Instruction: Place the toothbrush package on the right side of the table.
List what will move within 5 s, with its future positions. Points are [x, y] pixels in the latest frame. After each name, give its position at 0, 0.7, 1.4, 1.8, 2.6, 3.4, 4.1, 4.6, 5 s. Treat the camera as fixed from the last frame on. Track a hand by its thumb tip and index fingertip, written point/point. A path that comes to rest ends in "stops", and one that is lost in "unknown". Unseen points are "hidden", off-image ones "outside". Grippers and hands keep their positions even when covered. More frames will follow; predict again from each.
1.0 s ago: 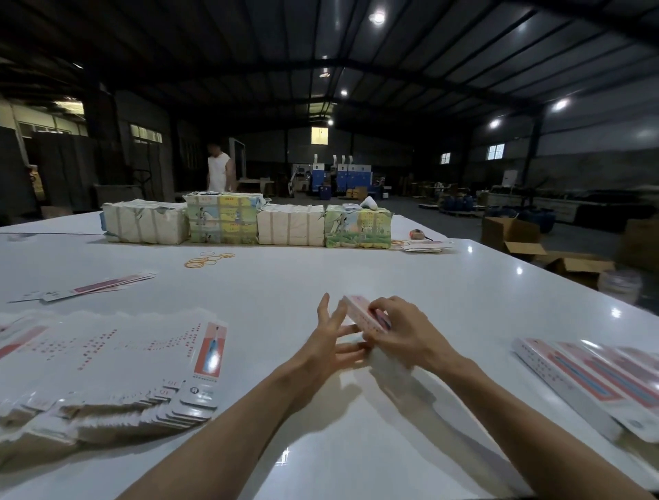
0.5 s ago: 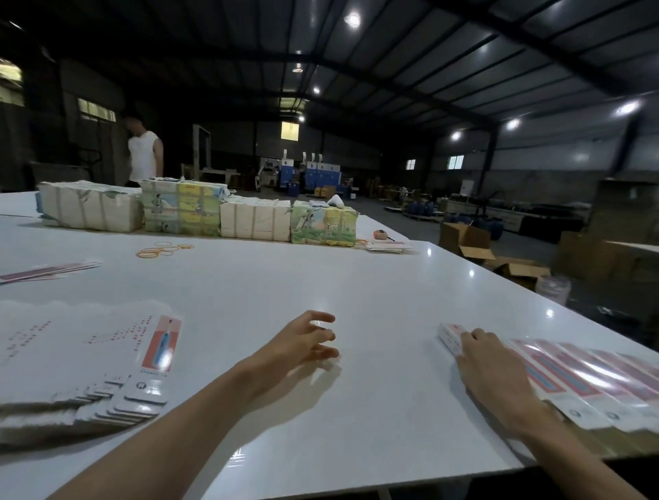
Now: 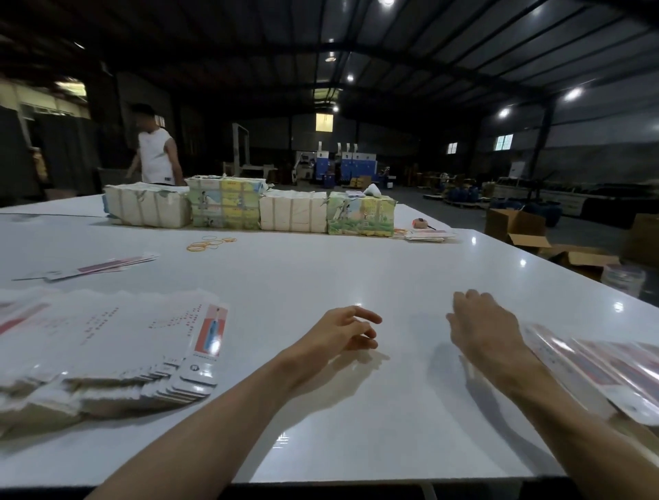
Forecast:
white and red toothbrush box: [207, 337] [207, 337] [201, 329] [295, 299] [355, 327] [364, 326] [356, 311] [362, 318] [351, 333]
left hand: [366, 323]/[379, 324] [280, 318]/[256, 294] [204, 320]/[167, 266] [282, 284]/[282, 282] [339, 278]/[373, 299] [353, 283]/[382, 320] [330, 274]/[360, 303] [380, 304]/[341, 257] [373, 317]/[349, 281]
right hand: [453, 312]/[457, 310] [383, 304]/[376, 305] [381, 307]/[372, 304] [375, 299]/[366, 297] [364, 289]/[362, 277] [377, 275]/[373, 284] [360, 280]/[365, 262] [361, 279]/[360, 257] [358, 287]/[354, 284]

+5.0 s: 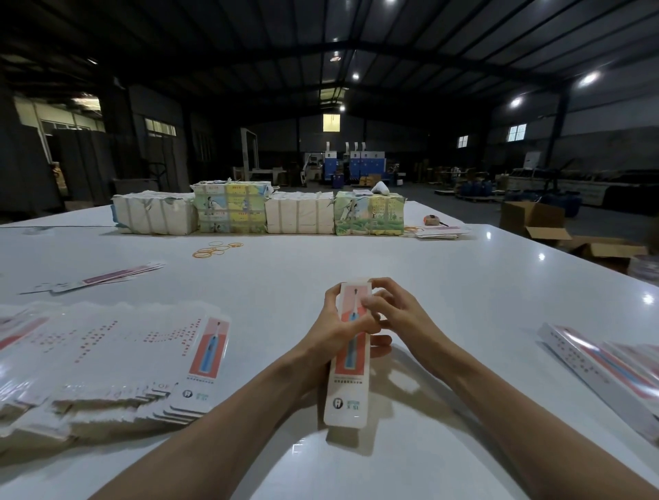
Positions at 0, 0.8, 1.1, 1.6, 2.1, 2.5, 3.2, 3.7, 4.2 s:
white and red toothbrush box: [350, 352] [352, 358] [346, 359] [346, 362] [347, 367] [345, 366] [344, 360] [365, 342] [378, 317]
left hand: [381, 324]/[355, 285] [389, 338]/[367, 285] [389, 338]/[369, 287] [387, 342]/[364, 276] [386, 345]/[372, 291] [386, 340]/[367, 289] [378, 333]/[356, 285] [357, 290]/[337, 278] [361, 300]/[349, 289]
right hand: [364, 291]/[361, 288] [390, 272]/[379, 283] [384, 282]/[374, 279] [383, 289]/[373, 290] [385, 296]/[376, 297] [382, 298]/[370, 295] [373, 297]/[366, 290] [363, 286]/[366, 278] [364, 325]/[373, 291]

